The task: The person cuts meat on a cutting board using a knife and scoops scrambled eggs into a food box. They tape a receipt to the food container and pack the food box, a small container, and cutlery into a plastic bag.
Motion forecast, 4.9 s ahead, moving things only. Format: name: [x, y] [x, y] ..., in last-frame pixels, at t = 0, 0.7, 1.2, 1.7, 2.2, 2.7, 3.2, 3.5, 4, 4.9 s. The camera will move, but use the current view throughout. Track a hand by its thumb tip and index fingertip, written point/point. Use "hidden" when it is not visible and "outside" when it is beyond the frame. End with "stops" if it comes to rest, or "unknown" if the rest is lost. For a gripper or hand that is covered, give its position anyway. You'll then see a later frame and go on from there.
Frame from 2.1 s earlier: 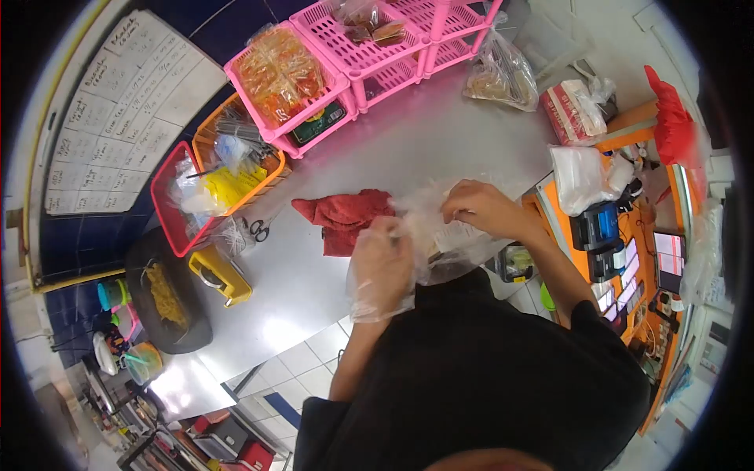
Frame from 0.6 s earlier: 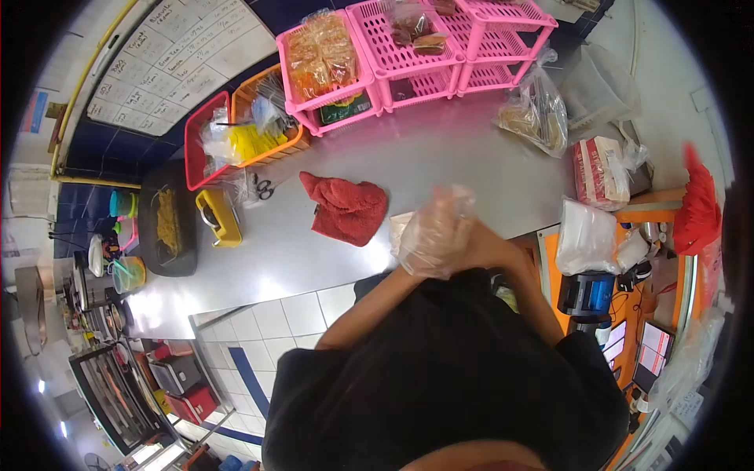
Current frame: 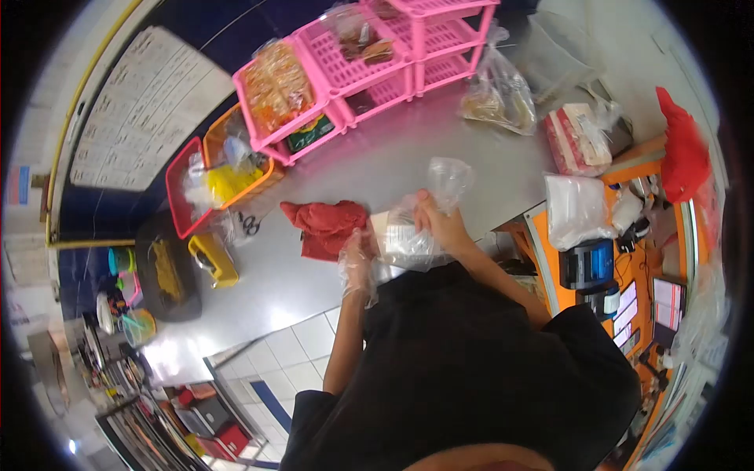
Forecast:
clear plastic bag with food box: [410, 233] [520, 261] [472, 227] [445, 224] [416, 228] [398, 233] [407, 232] [414, 233] [429, 227] [442, 231]
thin white zip tie: hidden hidden hidden hidden hidden hidden hidden [192, 238] [435, 218] [449, 206]
left hand: [353, 230]/[368, 232] [421, 197]/[442, 204] [389, 201]/[421, 195] [449, 217]/[448, 201] [441, 205]/[455, 187] [427, 213]/[431, 202] [442, 223]/[448, 208] [440, 217]/[440, 202] [431, 201]/[431, 202] [426, 225]/[427, 215]
right hand: [415, 203]/[406, 210] [543, 203]/[529, 221] [486, 186]/[477, 188] [442, 188]/[433, 175] [226, 237]/[224, 234] [228, 224]/[229, 222] [215, 224]/[216, 221] [194, 238]/[199, 236] [444, 224]/[443, 219] [452, 214]/[451, 209]

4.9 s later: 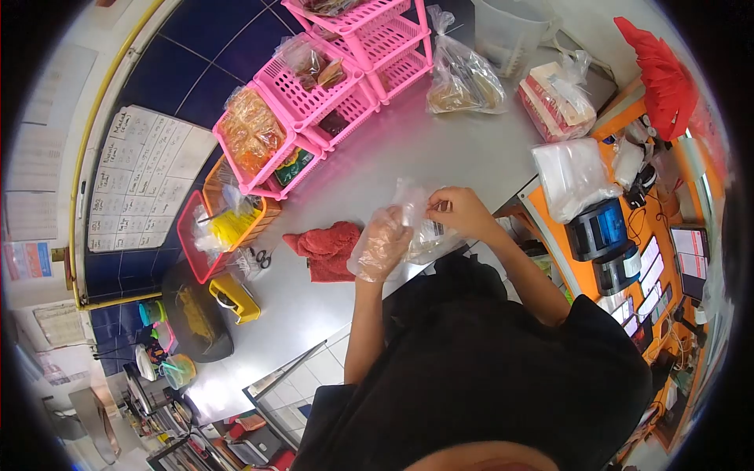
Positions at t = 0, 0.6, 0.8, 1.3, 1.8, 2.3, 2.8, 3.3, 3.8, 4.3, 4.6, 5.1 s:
clear plastic bag with food box: [424, 233] [424, 231] [421, 230] [422, 225] [430, 247] [422, 247] [420, 248] [422, 251] [424, 234] [444, 220] [443, 214] [430, 216]
clear plastic bag with drink cups and straws: [463, 78] [463, 78] [463, 78] [463, 78] [463, 78] [463, 78] [463, 78] [463, 78] [463, 78] [463, 78] [458, 84] [521, 98]
left hand: [407, 231]/[407, 221] [409, 219]/[403, 213] [411, 223]/[397, 217] [410, 223]/[395, 217] [414, 220]/[409, 218] [412, 217]/[407, 214] [409, 211]/[404, 206] [405, 213]/[401, 208] [396, 219]/[391, 207] [427, 222]/[416, 209] [425, 214]/[416, 212] [409, 190]/[402, 192]
right hand: [430, 214]/[430, 209] [424, 218]/[422, 214] [423, 217]/[423, 214] [422, 217]/[421, 213] [422, 218]/[424, 210] [416, 224]/[421, 219] [411, 231]/[415, 223] [413, 236]/[414, 226] [458, 217]/[457, 211] [493, 88]/[500, 80] [440, 46]/[457, 43] [529, 58]/[524, 60]

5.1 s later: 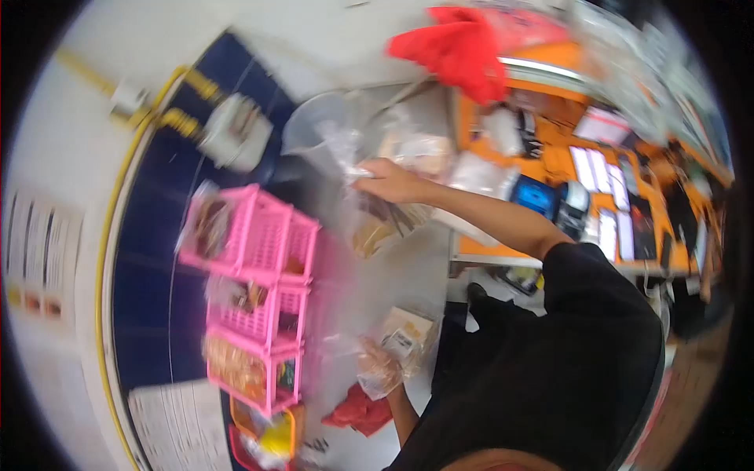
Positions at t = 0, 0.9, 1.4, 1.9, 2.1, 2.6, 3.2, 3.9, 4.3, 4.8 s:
clear plastic bag with food box: [401, 341] outside outside outside outside outside outside outside outside hidden
clear plastic bag with drink cups and straws: [379, 214] [587, 20] [557, 7] [532, 24] [533, 20] [537, 22] [536, 19] [546, 25] [555, 14] hidden
left hand: [370, 339]/[369, 341] outside outside outside outside outside outside outside outside [626, 295]/[619, 301]
right hand: [355, 184]/[356, 185] outside outside [621, 25]/[612, 19] [609, 149]/[607, 152] [587, 147]/[590, 149] [584, 148]/[589, 149] outside outside [616, 309]/[614, 308]

